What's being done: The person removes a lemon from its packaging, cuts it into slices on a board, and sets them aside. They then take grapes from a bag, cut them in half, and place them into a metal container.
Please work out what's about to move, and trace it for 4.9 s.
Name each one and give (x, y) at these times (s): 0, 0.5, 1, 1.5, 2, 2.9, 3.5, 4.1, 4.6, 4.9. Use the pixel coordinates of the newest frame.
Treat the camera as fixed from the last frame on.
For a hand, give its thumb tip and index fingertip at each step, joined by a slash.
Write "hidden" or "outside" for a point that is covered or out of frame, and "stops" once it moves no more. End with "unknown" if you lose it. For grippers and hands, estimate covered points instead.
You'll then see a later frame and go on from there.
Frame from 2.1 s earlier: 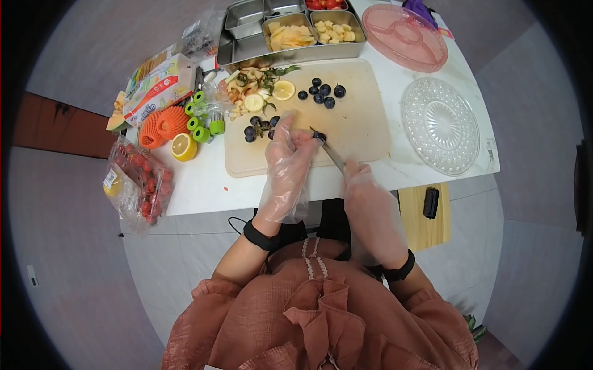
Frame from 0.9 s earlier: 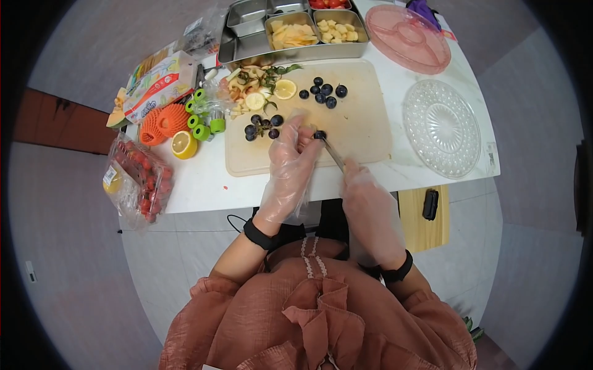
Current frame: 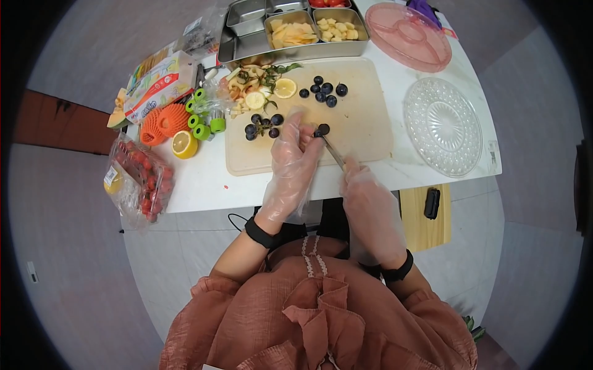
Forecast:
knife with pale handle: (337, 157) (351, 149) (342, 155) (360, 143) (360, 142) (366, 140) (375, 137) (371, 137) (335, 143) (331, 141)
dark grape: (322, 130) (321, 130) (319, 132) (302, 128) (279, 7) hidden hidden hidden hidden hidden
dark grape: (341, 90) (341, 90) (341, 90) (341, 90) (341, 90) (341, 90) (329, 103) (314, 121) (311, 134) (312, 132)
left hand: (318, 143)/(304, 115) (319, 142)/(303, 114) (323, 140)/(313, 118) (309, 134)/(294, 101) (279, 2)/(272, 1) (303, 1)/outside (349, 96)/(333, 84) (322, 132)/(318, 112) (315, 143)/(311, 129) (309, 139)/(308, 129)
right hand: (353, 186)/(352, 164) (366, 178)/(365, 167) (359, 182)/(359, 170) (373, 170)/(372, 160) (374, 167)/(373, 158) (378, 165)/(375, 153) (383, 161)/(375, 149) (379, 162)/(375, 152) (347, 168)/(347, 152) (341, 165)/(343, 151)

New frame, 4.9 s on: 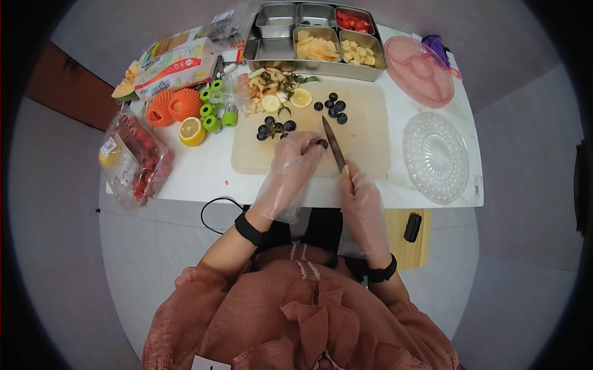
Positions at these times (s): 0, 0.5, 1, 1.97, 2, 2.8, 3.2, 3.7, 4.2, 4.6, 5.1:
knife with pale handle: (338, 154) (335, 154) (334, 152) (333, 159) (333, 159) (332, 162) (336, 169) (339, 168) (341, 169) (359, 163) (349, 165)
left hand: (319, 150)/(318, 140) (318, 150)/(314, 145) (319, 151)/(315, 149) (318, 152)/(316, 150) (318, 152)/(316, 149) (318, 150)/(316, 148) (320, 148)/(315, 144) (320, 150)/(314, 142) (325, 150)/(319, 136) (327, 151)/(323, 137) (331, 154)/(328, 136)
right hand: (345, 178)/(347, 165) (342, 175)/(345, 165) (343, 175)/(345, 165) (343, 181)/(343, 169) (343, 180)/(343, 168) (343, 183)/(343, 177) (351, 194)/(351, 191) (351, 197)/(349, 186) (350, 194)/(350, 181) (365, 191)/(368, 185) (359, 189)/(359, 187)

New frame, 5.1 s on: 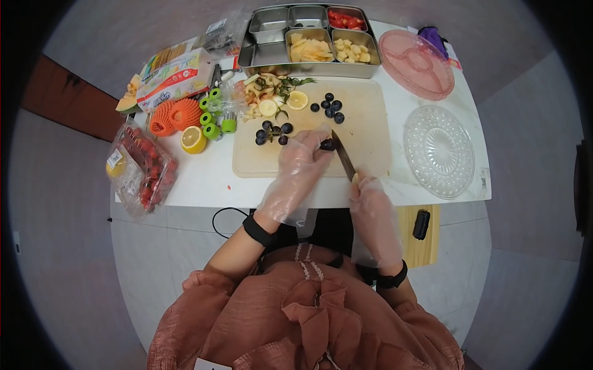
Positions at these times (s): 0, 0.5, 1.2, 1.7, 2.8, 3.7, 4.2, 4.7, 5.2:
knife with pale handle: (347, 164) (343, 165) (369, 146) (373, 124) (382, 124) (379, 127) (379, 124) (366, 139) (369, 135)
dark grape: (328, 144) (328, 146) (311, 149) (268, 23) hidden hidden hidden hidden hidden
dark grape: (315, 107) (315, 107) (315, 107) (315, 107) (315, 107) (322, 125) (328, 140) (321, 142) (332, 155)
green-handled metal fruit cutter: (211, 132) (211, 132) (211, 132) (211, 132) (211, 132) (210, 168) (210, 191) (208, 199) (206, 192)
left hand: (328, 155)/(325, 137) (328, 154)/(329, 135) (317, 155)/(314, 137) (279, 17)/(279, 17) (319, 26)/(321, 20) (313, 112)/(312, 106) (328, 154)/(326, 137) (322, 151)/(322, 138) (325, 163)/(332, 155)
right hand: (358, 188)/(359, 186) (352, 185)/(355, 183) (375, 169)/(379, 160) (376, 144)/(378, 133) (381, 147)/(386, 128) (378, 146)/(380, 131) (376, 146)/(377, 131) (364, 161)/(370, 148) (364, 161)/(370, 146)

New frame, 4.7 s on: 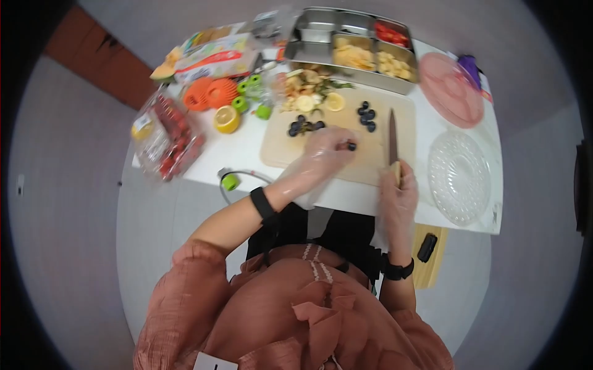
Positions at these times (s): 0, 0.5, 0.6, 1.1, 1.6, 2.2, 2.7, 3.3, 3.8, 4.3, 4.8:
knife with pale handle: (394, 152) (398, 148) (399, 141) (320, 115) (215, 143) (216, 155) (250, 93) (335, 88) (411, 95) (407, 87) (423, 136)
dark grape: (351, 146) (360, 161) (362, 168) hidden hidden hidden hidden (304, 204) (335, 175) (340, 161) (347, 154)
green-handled metal fruit cutter: (229, 179) (230, 172) (229, 172) (235, 153) (229, 150) (229, 159) (244, 112) (317, 109) (403, 106) (408, 104) (407, 102)
left hand: (350, 155)/(353, 143) (353, 166)/(360, 161) (355, 173)/(361, 167) (355, 191)/(366, 185) (341, 199)/(358, 172) (361, 207)/(374, 189) (346, 197)/(357, 183) (300, 214)/(305, 202) (330, 185)/(333, 172) (338, 171)/(339, 158) (349, 161)/(347, 150)
right hand: (388, 173)/(395, 162) (389, 172)/(397, 160) (391, 168)/(398, 153) (330, 148)/(328, 127) (228, 158)/(237, 142) (240, 161)/(234, 150) (246, 130)/(247, 112) (322, 122)/(327, 115) (401, 117)/(408, 104) (405, 112)/(415, 98) (414, 154)/(416, 152)

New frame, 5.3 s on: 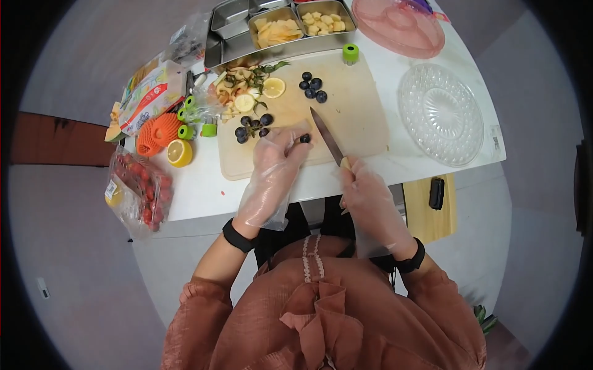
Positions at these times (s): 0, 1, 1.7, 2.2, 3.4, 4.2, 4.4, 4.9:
knife with pale handle: (335, 149) (321, 150) (319, 150) (320, 150) (325, 155) (325, 153) (329, 159) (348, 160)
left hand: (307, 149)/(305, 135) (304, 151)/(283, 119) stops
right hand: (343, 171)/(344, 173) (329, 172)/(335, 170) (327, 173)/(333, 171) (330, 176)/(335, 161) (340, 184)/(344, 176) (342, 194)/(343, 189) (350, 201)/(351, 194) (361, 194)/(363, 188)

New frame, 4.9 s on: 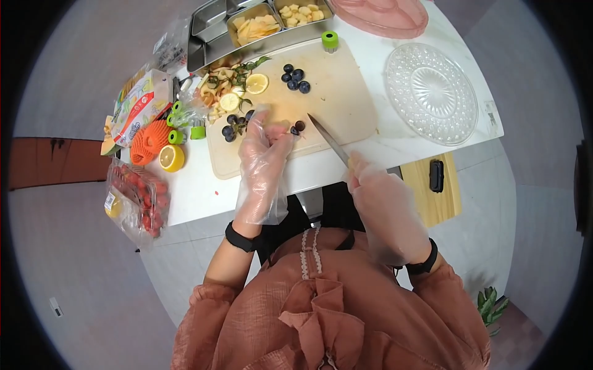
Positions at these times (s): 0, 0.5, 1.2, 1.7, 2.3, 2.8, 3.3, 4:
knife with pale handle: (336, 148) (322, 149) (314, 140) (351, 127) (350, 123) (348, 119) (351, 118) (353, 114)
dark grape: (297, 128) (297, 128) (300, 124) (301, 123) (299, 123) (260, 43) (238, 2) hidden
left hand: (287, 137)/(267, 115) (291, 140)/(268, 113) (294, 136)/(274, 112) (303, 134)/(292, 111) (306, 131)/(299, 108) (224, 4)/(221, 2) (232, 4)/outside (270, 20)/(270, 21)
right hand: (352, 181)/(355, 175) (342, 176)/(346, 169) (337, 174)/(333, 163) (368, 153)/(367, 138) (362, 145)/(364, 141) (360, 141)/(361, 132) stops

